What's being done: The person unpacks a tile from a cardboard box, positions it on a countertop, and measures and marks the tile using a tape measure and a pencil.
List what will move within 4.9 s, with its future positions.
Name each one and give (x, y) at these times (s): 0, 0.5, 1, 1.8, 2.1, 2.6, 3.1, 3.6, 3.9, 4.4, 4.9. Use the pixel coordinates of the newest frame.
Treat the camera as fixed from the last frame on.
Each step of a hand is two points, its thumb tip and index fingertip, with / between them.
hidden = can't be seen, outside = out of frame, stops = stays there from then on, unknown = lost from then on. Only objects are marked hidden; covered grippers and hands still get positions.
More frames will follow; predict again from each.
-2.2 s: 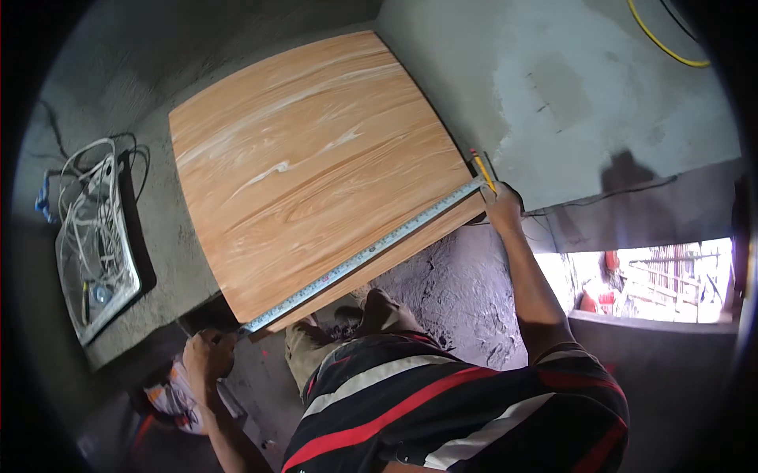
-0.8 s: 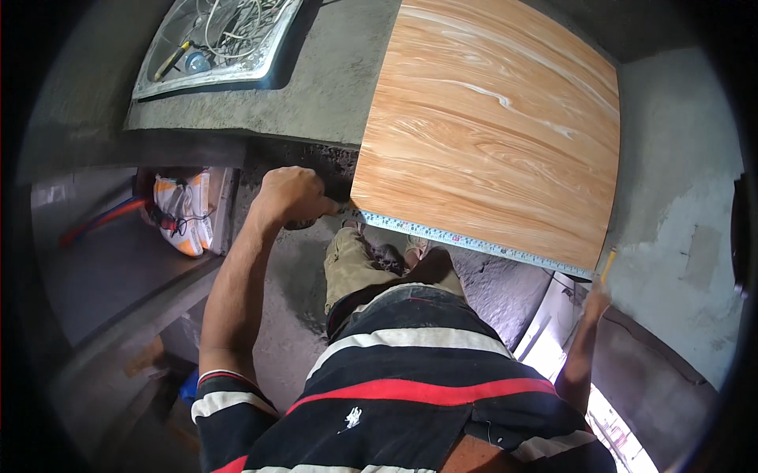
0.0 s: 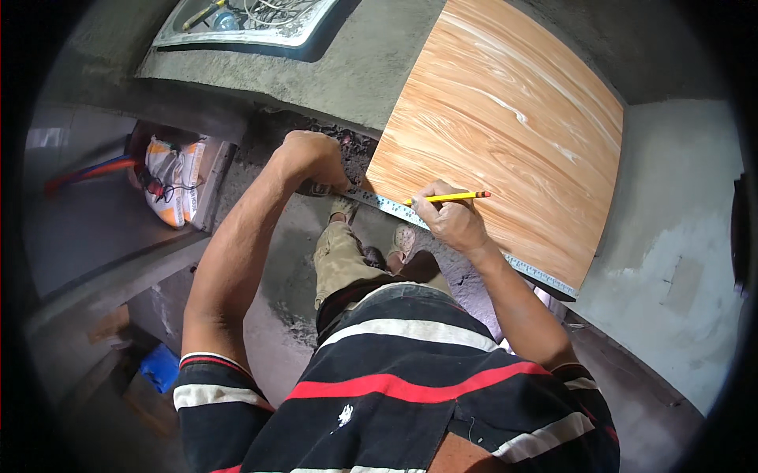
yellow and black tape measure: (314, 186) (316, 186) (317, 185) (317, 185) (327, 237) (329, 273) (321, 272) (291, 268) (283, 283) (280, 328) (280, 297)
yellow pencil: (449, 197) (444, 202) (443, 201) (441, 202) (486, 173) (443, 190) (444, 191) (580, 153) (657, 167) (456, 169) (435, 175)
right hand: (420, 204)/(423, 202) (420, 206)/(413, 203) (420, 207)/(416, 203) (418, 202)/(415, 199) (449, 174)/(447, 170) (412, 204)/(411, 201) (414, 203)/(412, 200) (547, 153)/(528, 161) (634, 178)/(603, 185) (428, 179)/(425, 188) (411, 192)/(413, 195)

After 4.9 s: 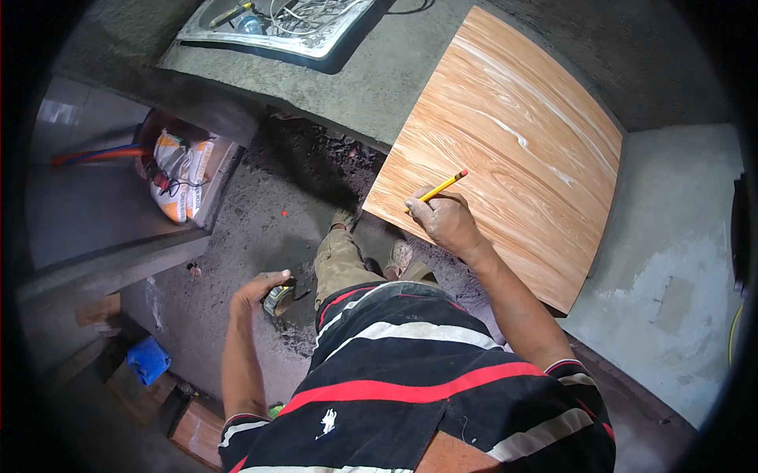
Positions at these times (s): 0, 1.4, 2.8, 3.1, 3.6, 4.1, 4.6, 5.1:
yellow and black tape measure: (278, 298) (397, 76) (385, 77) (385, 77) (385, 77) (385, 77) hidden hidden
yellow pencil: (437, 190) (518, 177) hidden hidden (509, 136) (510, 155) (274, 138) (186, 314)
left hand: (287, 273)/(291, 284) (416, 100)/(389, 66) (313, 274)/(303, 270) (320, 321)/(312, 324) (296, 293)/(292, 294) (350, 337)/(345, 342) (258, 319)/(246, 319) (193, 329)/(188, 322)
right hand: (413, 205)/(415, 208) (526, 192)/(532, 189) (508, 145)/(521, 125) (489, 135)/(501, 114) (500, 134)/(508, 133) (517, 164)/(526, 168) (275, 142)/(275, 140) (186, 305)/(183, 306)

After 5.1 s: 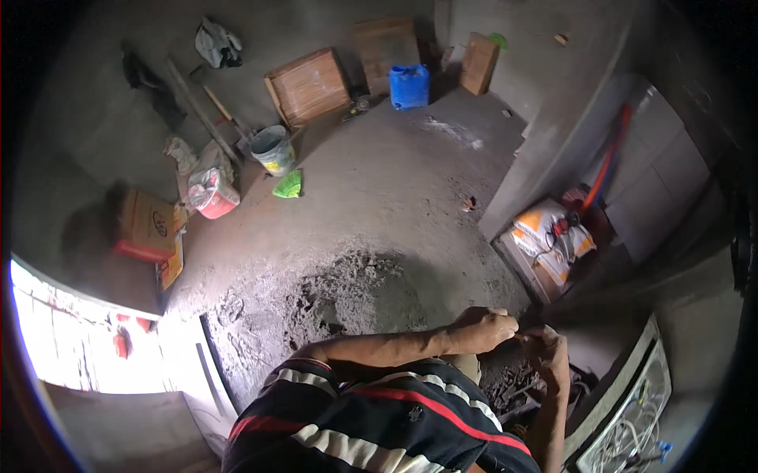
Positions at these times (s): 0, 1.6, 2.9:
yellow pencil: (521, 335) hidden (200, 199)
left hand: (508, 335)/(512, 325) (288, 155)/(294, 159) (184, 211)/(188, 209)
right hand: (528, 341)/(527, 336) (407, 123)/(413, 124) (258, 130)/(262, 128)

